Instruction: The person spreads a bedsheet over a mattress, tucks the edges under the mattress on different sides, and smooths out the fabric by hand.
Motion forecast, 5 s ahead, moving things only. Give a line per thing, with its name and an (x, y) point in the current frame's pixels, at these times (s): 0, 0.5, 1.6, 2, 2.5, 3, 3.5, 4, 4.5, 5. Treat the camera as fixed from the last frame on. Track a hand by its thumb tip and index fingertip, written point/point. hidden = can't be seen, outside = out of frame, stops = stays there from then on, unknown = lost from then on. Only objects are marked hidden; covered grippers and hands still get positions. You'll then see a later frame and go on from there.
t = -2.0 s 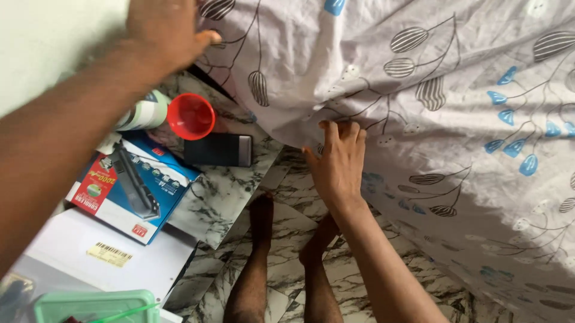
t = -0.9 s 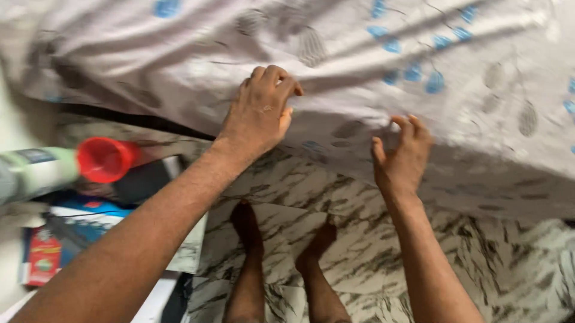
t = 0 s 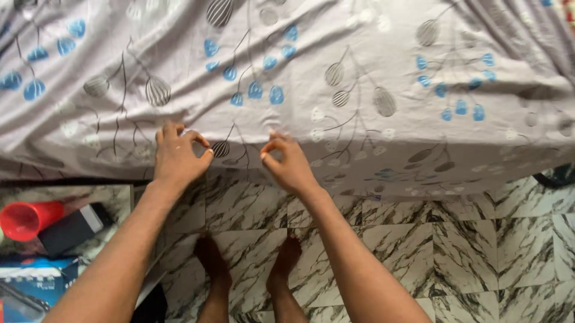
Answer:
lilac bedsheet with blue and grey leaf print: (287, 76) (279, 27) stops
left hand: (209, 151)/(202, 145) (223, 160)/(252, 161) outside outside outside outside outside outside outside outside
right hand: (266, 156)/(268, 154) (413, 209)/(395, 192) outside outside outside outside outside outside outside outside

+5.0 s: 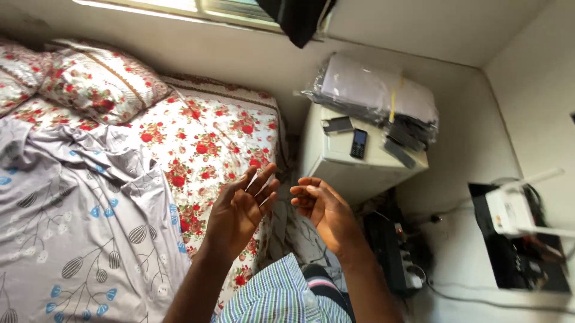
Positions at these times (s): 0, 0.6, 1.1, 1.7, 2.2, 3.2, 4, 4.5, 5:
lilac bedsheet with blue and grey leaf print: (85, 220) (85, 220) (85, 220) (85, 220) (85, 220) outside outside outside outside
left hand: (241, 179)/(257, 168) (156, 201)/(164, 187) (83, 313)/(90, 292) outside outside outside (86, 322)/(106, 311) outside/(105, 318) (120, 316)/(138, 302)
right hand: (314, 187)/(302, 182) (230, 161)/(219, 165) (169, 212)/(160, 218) (147, 278)/(143, 287) (140, 282)/(138, 287) (127, 282)/(130, 287) (119, 290)/(119, 294) (103, 288)/(100, 301) (123, 283)/(125, 294)

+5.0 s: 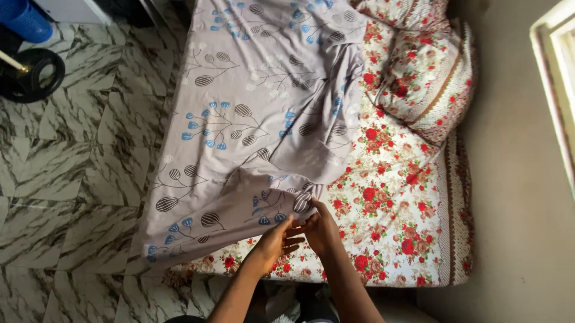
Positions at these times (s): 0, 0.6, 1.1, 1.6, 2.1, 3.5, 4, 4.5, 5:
lilac bedsheet with blue and grey leaf print: (265, 112) (225, 116) (239, 124) (228, 118) (224, 111) (232, 111) (230, 109) (225, 108) (226, 106)
left hand: (288, 216)/(300, 224) (258, 238)/(248, 220) (255, 245)/(257, 237) (283, 210)/(283, 201) (287, 180)/(292, 185) (278, 176)/(280, 185) (276, 166)/(281, 174) (278, 162)/(281, 173) (251, 159)/(251, 154)
right hand: (315, 200)/(305, 205) (285, 205)/(277, 205) (330, 185)/(322, 178) (323, 190)/(324, 169) (320, 200)/(314, 189) (297, 187)/(302, 176) (307, 186)/(312, 182) (363, 174)/(362, 165) (426, 165)/(421, 161)

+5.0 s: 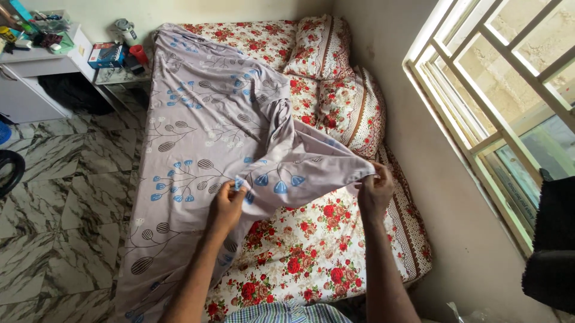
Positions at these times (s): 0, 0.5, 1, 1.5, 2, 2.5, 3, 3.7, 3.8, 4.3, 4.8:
lilac bedsheet with blue and grey leaf print: (216, 153) (208, 157) (211, 163) (220, 160) (228, 163) (227, 158) (234, 144) (294, 153) (296, 154) (305, 164) (301, 167)
left hand: (245, 188)/(242, 186) (312, 207)/(303, 182) (300, 195)/(302, 191) (312, 197)/(316, 193) (310, 208)/(307, 196) (324, 199)/(319, 193) (355, 207)/(351, 193) (406, 224)/(398, 227) (408, 228)/(399, 231) (382, 232)/(376, 229) (370, 223)/(367, 223)
right hand: (368, 169)/(364, 168) (308, 183)/(309, 186) (326, 195)/(316, 200) (305, 192)/(294, 200) (375, 165)/(359, 156) (383, 161)/(362, 162) (402, 165)/(394, 169) (440, 174)/(444, 172) (432, 179)/(437, 178) (401, 178)/(407, 178) (390, 190)/(392, 193)

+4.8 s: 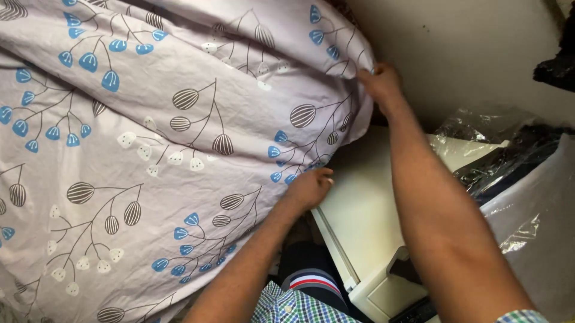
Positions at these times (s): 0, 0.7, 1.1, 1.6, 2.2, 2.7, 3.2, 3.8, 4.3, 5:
lilac bedsheet with blue and grey leaf print: (157, 144) (121, 174) (134, 166) (155, 154) (174, 140) (182, 132) (187, 135) (203, 134) (200, 127) (219, 107)
left hand: (330, 179)/(329, 171) (263, 129)/(270, 134) (273, 154)/(282, 158) (279, 146)/(281, 143) (285, 134)/(276, 111) (283, 133)/(281, 129) (278, 73)/(273, 60) (261, 53)/(244, 60) (254, 75)/(249, 52) (270, 3)/outside
right hand: (360, 75)/(367, 73) (325, 130)/(313, 109) (296, 131)/(297, 141) (375, 100)/(388, 94) (387, 95)/(414, 90) (413, 122)/(419, 125) (401, 102)/(417, 86) (365, 93)/(374, 94) (341, 79)/(344, 71) (359, 51)/(375, 30)

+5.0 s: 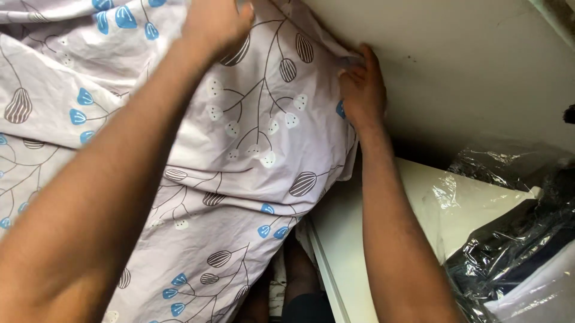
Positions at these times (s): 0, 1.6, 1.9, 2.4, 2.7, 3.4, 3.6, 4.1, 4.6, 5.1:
lilac bedsheet with blue and grey leaf print: (193, 148) (159, 142) (164, 117) (217, 142) (211, 151) (103, 190) (94, 181) (107, 191) (119, 192) (134, 212)
left hand: (241, 31)/(230, 6) (281, 137)/(275, 124) (273, 69)/(272, 33) unknown
right hand: (344, 76)/(362, 51) (398, 74)/(407, 71) (382, 101)/(388, 95) (387, 76)/(390, 72) (345, 82)/(361, 65) (213, 181)/(220, 177) (205, 206)/(204, 190) (205, 207)/(195, 186) (211, 220)/(210, 216) (227, 266)/(217, 248)

